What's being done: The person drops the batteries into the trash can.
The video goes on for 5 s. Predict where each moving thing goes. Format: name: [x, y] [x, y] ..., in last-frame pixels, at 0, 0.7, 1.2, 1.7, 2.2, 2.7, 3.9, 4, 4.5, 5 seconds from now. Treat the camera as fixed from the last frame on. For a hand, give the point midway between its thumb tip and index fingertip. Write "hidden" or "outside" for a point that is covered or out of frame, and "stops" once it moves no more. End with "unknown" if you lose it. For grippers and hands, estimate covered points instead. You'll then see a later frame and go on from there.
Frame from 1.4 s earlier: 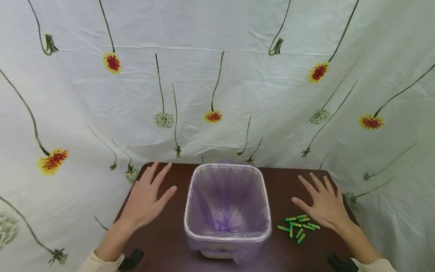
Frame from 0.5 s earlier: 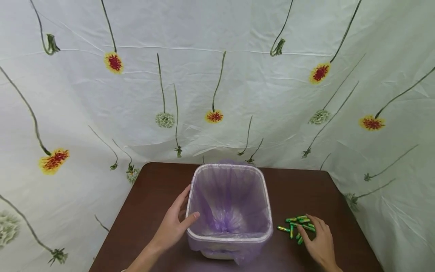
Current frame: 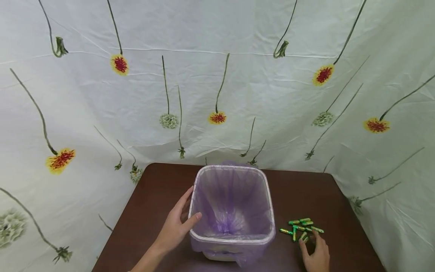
green and gold battery: [306, 240] [309, 243] [313, 244] [317, 240] [315, 230] [312, 214] [256, 170] [249, 170] [229, 171] [209, 228]
right hand: [298, 233] [301, 245] [306, 244] [309, 239] [308, 229] [303, 213] [251, 171] [245, 169] [226, 169] [228, 168]

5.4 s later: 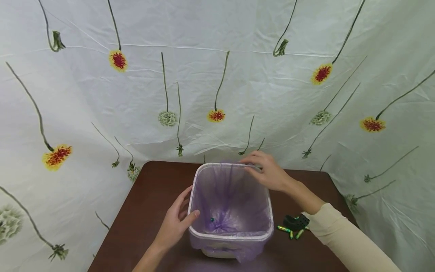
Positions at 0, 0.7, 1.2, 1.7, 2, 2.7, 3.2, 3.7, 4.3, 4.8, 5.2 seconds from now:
green and gold battery: [299, 234] [299, 234] [299, 234] [299, 234] [299, 234] [300, 235] [301, 236] [302, 235] [305, 237] [306, 235] [306, 227]
right hand: [233, 166] [257, 173] [274, 181] [287, 193] [291, 206] [289, 233] [291, 237] [293, 238] [299, 241] [300, 237] [301, 229]

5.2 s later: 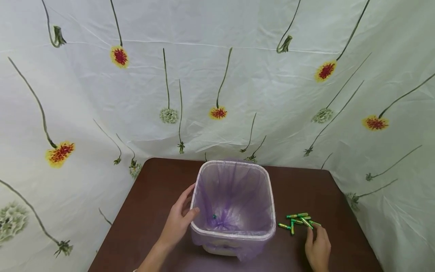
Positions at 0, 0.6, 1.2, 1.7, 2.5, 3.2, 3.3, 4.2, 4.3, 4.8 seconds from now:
green and gold battery: [307, 224] [299, 205] [280, 179] [257, 163] [230, 220] stops
right hand: [302, 225] [295, 208] [276, 184] [253, 170] [235, 164] [256, 171] [260, 172] [286, 191] [287, 196] [289, 220]

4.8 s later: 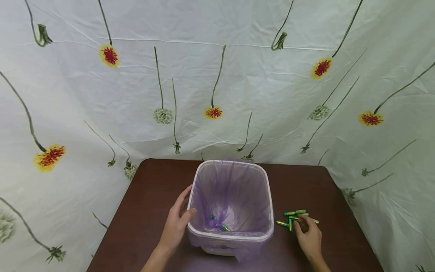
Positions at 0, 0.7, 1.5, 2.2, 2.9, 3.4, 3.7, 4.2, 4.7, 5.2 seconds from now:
green and gold battery: [290, 225] [290, 224] [296, 225] [297, 219] [294, 205] [291, 192] [287, 184] [271, 172] [250, 169] [219, 213]
right hand: [287, 218] [284, 228] [291, 227] [293, 221] [290, 206] [287, 193] [283, 185] [267, 173] [247, 169] [239, 166]

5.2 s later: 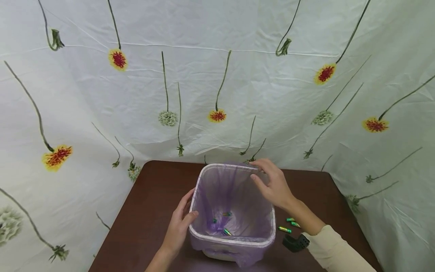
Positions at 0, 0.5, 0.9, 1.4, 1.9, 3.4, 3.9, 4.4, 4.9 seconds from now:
green and gold battery: [285, 230] [285, 230] [285, 230] [285, 230] [285, 230] [284, 230] [285, 229] [288, 225] [290, 216]
right hand: [242, 170] [252, 172] [261, 175] [273, 180] [282, 190] [274, 229] [275, 229] [278, 225] [279, 215]

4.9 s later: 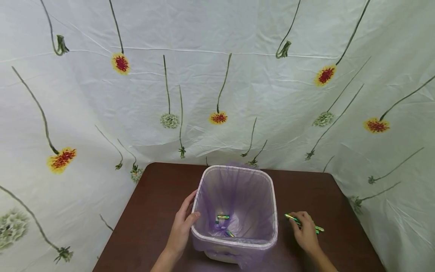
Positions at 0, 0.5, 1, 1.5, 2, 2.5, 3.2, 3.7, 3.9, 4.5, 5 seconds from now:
green and gold battery: [292, 218] [294, 202] [293, 193] [290, 187] [279, 181] [259, 173] [235, 190] [236, 230] stops
right hand: [281, 216] [283, 201] [282, 193] [279, 187] [267, 181] [247, 174] [230, 169] [238, 172] [242, 172] [254, 175] [267, 177]

